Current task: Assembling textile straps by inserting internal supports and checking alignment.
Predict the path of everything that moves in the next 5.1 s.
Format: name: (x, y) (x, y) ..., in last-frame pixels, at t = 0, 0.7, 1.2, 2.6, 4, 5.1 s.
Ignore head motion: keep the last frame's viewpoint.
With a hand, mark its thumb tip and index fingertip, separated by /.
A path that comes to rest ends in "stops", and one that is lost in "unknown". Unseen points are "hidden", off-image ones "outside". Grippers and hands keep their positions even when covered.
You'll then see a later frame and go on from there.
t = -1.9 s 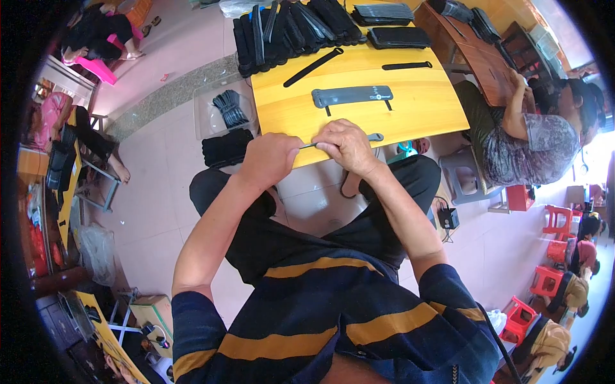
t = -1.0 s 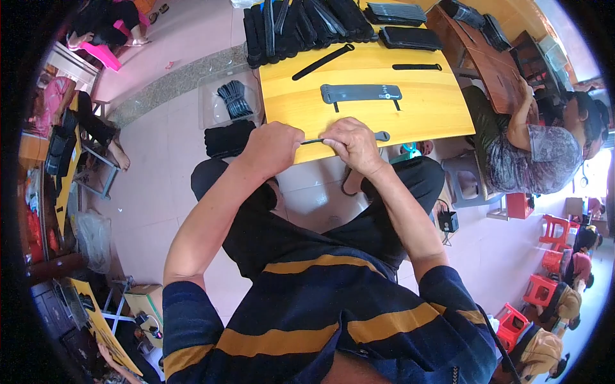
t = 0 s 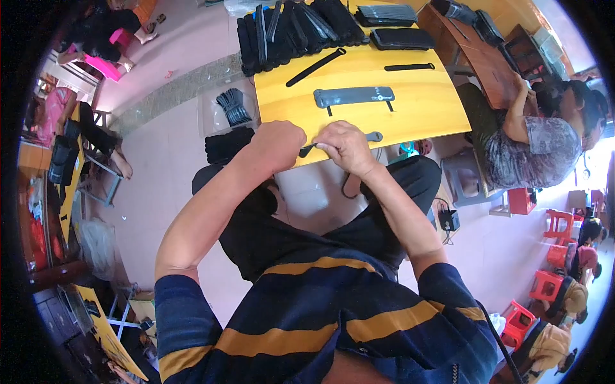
gray strap sleeve with logo: (338, 141) (348, 143) (376, 122) (381, 124) (373, 129) (365, 130)
left hand: (287, 146)/(288, 147) (302, 154)/(314, 147) (321, 160)/(336, 145) (322, 162)/(341, 149) (335, 168)/(328, 163) (346, 183)/(333, 180)
right hand: (320, 146)/(320, 142) (334, 158)/(343, 149) (339, 148)/(337, 153) (343, 155)/(335, 152) (341, 165)/(335, 169) (347, 176)/(334, 180)

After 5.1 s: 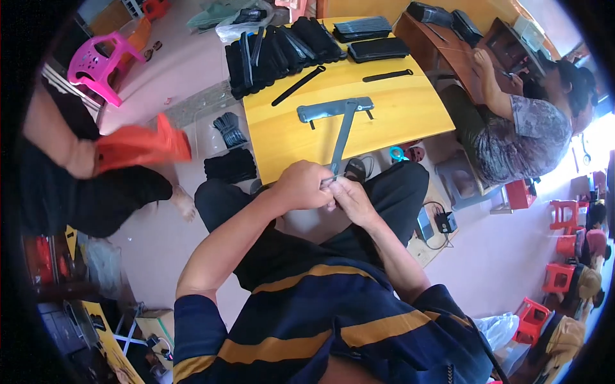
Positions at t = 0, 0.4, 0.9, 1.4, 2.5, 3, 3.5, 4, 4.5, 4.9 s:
gray strap sleeve with logo: (342, 140) (339, 142) (336, 165) (371, 228) (380, 187) (399, 203) (351, 220) (352, 209) (362, 189) (391, 164)
black buckle strap: hidden hidden hidden (234, 200) (377, 201) (255, 110) (444, 66) (404, 91) stops
left hand: (328, 192)/(317, 190) (328, 200)/(315, 196) (327, 231)/(312, 225) (214, 221)/(199, 214) (371, 211)/(361, 211) (209, 117)/(197, 134) (423, 55)/(412, 74) (375, 90)/(365, 98) (376, 142)/(366, 140) (366, 210)/(372, 191)
right hand: (329, 185)/(319, 190) (330, 190)/(320, 195) (339, 223)/(350, 231) (406, 246)/(416, 253) (402, 228)/(413, 235) (417, 237)/(425, 250) (374, 245)/(380, 252) (374, 238)/(375, 248) (375, 223)/(374, 233) (372, 193)/(363, 202)

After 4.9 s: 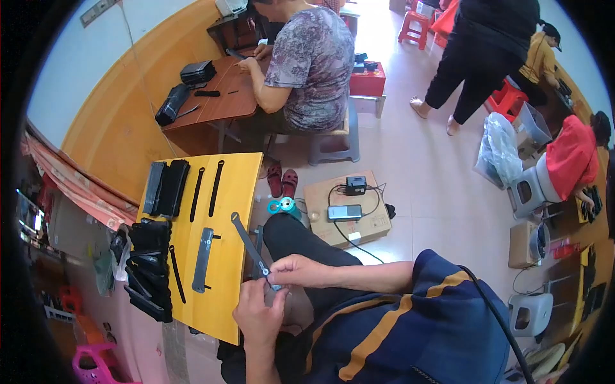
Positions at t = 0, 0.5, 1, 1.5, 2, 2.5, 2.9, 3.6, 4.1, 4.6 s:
gray strap sleeve with logo: (254, 252) (270, 255) (279, 247) (229, 275) (234, 281) (234, 285) (235, 283) stops
left hand: (282, 291)/(266, 281) (272, 296)/(270, 291) (267, 306)/(264, 295) (235, 315)/(231, 314) (233, 315)/(231, 315) (239, 322)/(235, 317) (237, 320)/(235, 318) (235, 318)/(236, 322) (230, 317)/(232, 319) (230, 320)/(230, 321)
right hand: (269, 280)/(276, 288) (269, 280)/(270, 289) (274, 271)/(270, 269) (230, 295)/(233, 298) (238, 301)/(231, 299) stops

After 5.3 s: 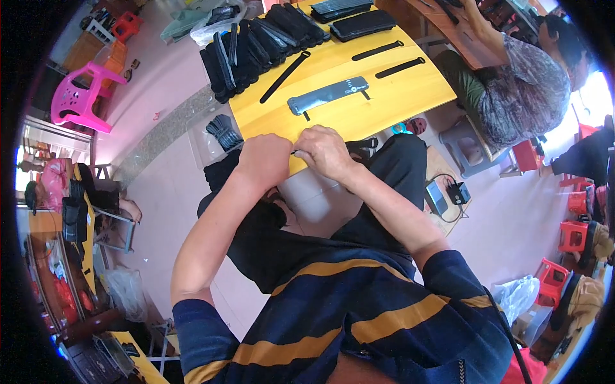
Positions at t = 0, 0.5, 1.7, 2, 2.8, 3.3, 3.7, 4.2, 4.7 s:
gray strap sleeve with logo: (344, 145) (346, 145) (363, 142) (338, 125) (314, 121) (313, 111) (313, 115) (312, 113) (329, 113)
left hand: (281, 158)/(279, 157) (281, 154)/(280, 150) (313, 169)/(317, 155) (305, 171)/(311, 159) (302, 171)/(309, 161) (296, 167)/(304, 159) (295, 170)/(303, 162) (294, 174)/(301, 166) (315, 173)/(307, 168)
right hand: (299, 156)/(299, 151) (296, 155)/(298, 151) (315, 164)/(317, 162) (316, 161)/(321, 166) (318, 164)/(318, 161) (316, 159)/(319, 158) (316, 161)/(318, 161) (312, 163)/(319, 166) (320, 162)/(326, 164)

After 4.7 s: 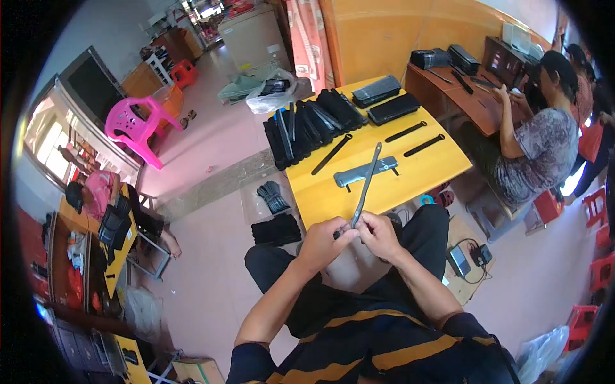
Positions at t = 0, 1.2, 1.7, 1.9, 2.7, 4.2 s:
gray strap sleeve with logo: (366, 186) (357, 204) (364, 207) (361, 206) (355, 203) (373, 282)
left hand: (353, 233)/(346, 229) (360, 252)/(352, 259) (358, 248)/(353, 257) (359, 247)/(354, 256) (356, 241)/(350, 251) (309, 275)/(294, 276)
right hand: (357, 225)/(362, 227) (360, 246)/(356, 255) (365, 238)/(364, 252) (375, 228)/(370, 242) (362, 242)/(366, 251) (387, 277)/(402, 283)

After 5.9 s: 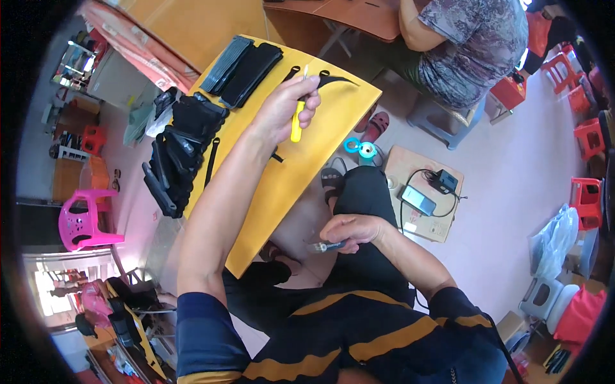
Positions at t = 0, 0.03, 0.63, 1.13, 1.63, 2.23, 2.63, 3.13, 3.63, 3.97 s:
gray strap sleeve with logo: (327, 247) (328, 246) (324, 243) (321, 243) (315, 248) (296, 253) (277, 261) (269, 237) (258, 196) (257, 181)
black buckle strap: (332, 81) (335, 83) (329, 103) stops
yellow-handled screwdriver: (299, 113) (299, 117) (290, 149) (257, 149) (229, 149) (227, 158) stops
left hand: (315, 79)/(310, 92) (316, 83)/(311, 95) (310, 126)/(297, 141) (208, 184)/(208, 185) (234, 147)/(232, 145) (277, 236)/(284, 219) (262, 269)/(262, 272) (254, 255)/(255, 256) (235, 224)/(241, 224) (235, 210)/(241, 215)
right hand: (328, 237)/(345, 244) (327, 237)/(345, 244) (328, 235)/(342, 243) (328, 231)/(344, 238) (324, 237)/(339, 245) (301, 240)/(321, 247) (287, 239)/(305, 243) (288, 214)/(291, 214) (279, 161)/(282, 165) (281, 143)/(286, 149)

